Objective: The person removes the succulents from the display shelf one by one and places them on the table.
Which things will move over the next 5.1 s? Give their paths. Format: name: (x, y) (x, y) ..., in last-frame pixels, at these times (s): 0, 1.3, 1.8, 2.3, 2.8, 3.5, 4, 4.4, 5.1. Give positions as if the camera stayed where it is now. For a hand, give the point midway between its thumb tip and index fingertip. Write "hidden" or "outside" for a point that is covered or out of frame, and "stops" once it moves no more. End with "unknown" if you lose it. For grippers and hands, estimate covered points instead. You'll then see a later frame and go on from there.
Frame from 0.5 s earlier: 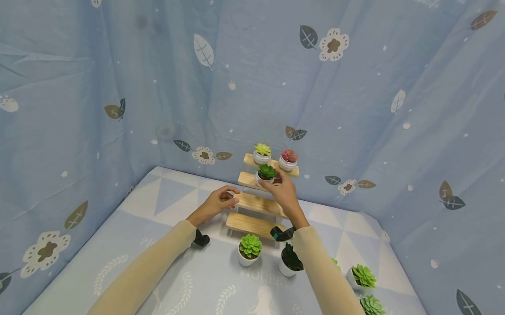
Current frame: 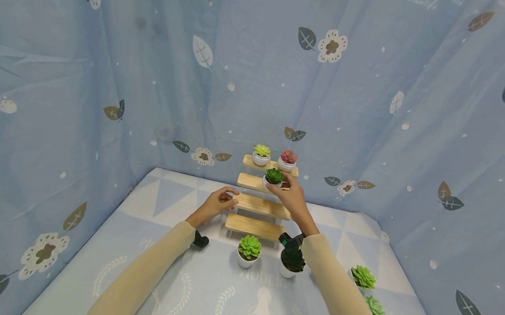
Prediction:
dark green succulent in round white pot: (274, 179) (292, 197) (298, 206) (307, 216) (319, 229) (331, 249) (334, 265) (338, 273) (338, 286)
right hand: (270, 178) (288, 196) (294, 205) (302, 215) (315, 226) (326, 246) (329, 263) (334, 269) (335, 281)

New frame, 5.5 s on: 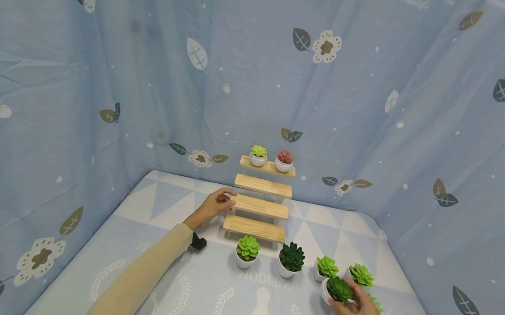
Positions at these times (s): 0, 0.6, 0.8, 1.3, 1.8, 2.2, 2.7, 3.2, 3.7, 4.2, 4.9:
dark green succulent in round white pot: (337, 291) (329, 298) stops
right hand: (334, 286) (325, 295) (325, 297) (324, 299) (327, 297) (334, 284) (338, 243) (328, 218) (309, 198) (294, 180) (289, 170)

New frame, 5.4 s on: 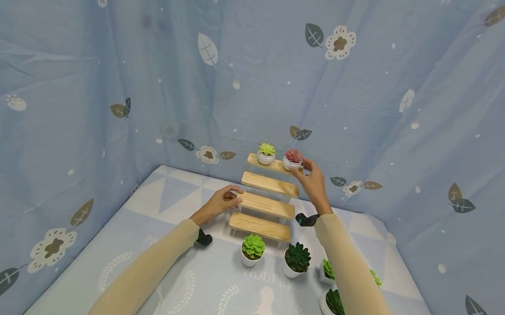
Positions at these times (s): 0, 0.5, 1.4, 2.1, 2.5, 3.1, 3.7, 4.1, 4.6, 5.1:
pink succulent in white pot: (293, 159) (292, 160) (293, 161) (297, 164) (300, 166) (306, 174) (309, 187) (312, 195) (316, 209) (318, 225)
right hand: (294, 163) (292, 160) (292, 160) (295, 164) (296, 167) (303, 174) (305, 187) (308, 195) (312, 210) (314, 225)

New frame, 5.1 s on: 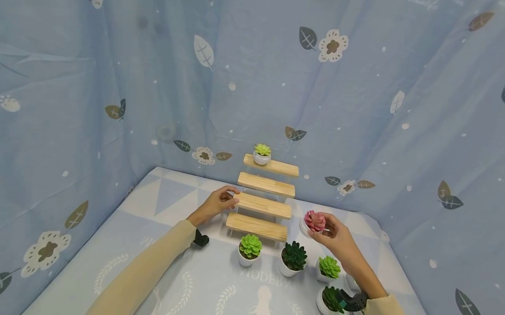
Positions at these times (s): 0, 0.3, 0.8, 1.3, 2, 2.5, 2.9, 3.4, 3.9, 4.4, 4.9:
pink succulent in white pot: (313, 223) (312, 231) (311, 242) (309, 251) (306, 263) (307, 268) (303, 274) (296, 279) (291, 282) (287, 284) (287, 286)
right hand: (310, 224) (308, 231) (306, 241) (304, 251) (301, 262) (302, 266) (298, 273) (290, 277) (286, 280) (281, 283) (280, 284)

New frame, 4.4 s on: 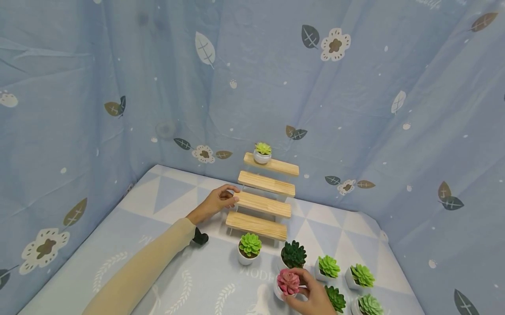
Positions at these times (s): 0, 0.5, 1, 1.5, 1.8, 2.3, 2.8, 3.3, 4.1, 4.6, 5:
right hand: (281, 282) (280, 283) (280, 285) (280, 287) (280, 288) (280, 287) (285, 285) (300, 256) (300, 211) (290, 192) (282, 178)

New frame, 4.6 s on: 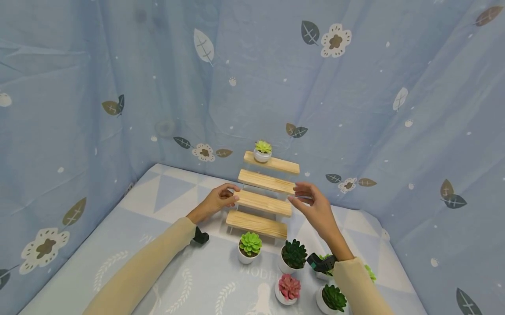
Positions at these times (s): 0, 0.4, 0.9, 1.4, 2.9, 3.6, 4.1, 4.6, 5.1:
yellow-green succulent in white pot: (263, 151) (263, 151) (263, 151) (263, 151) (262, 152) (263, 152) (267, 154) (272, 158) (275, 166)
right hand: (290, 191) (282, 177) (275, 165) (274, 160) (263, 150) (260, 152) (264, 152) (269, 158) (271, 167)

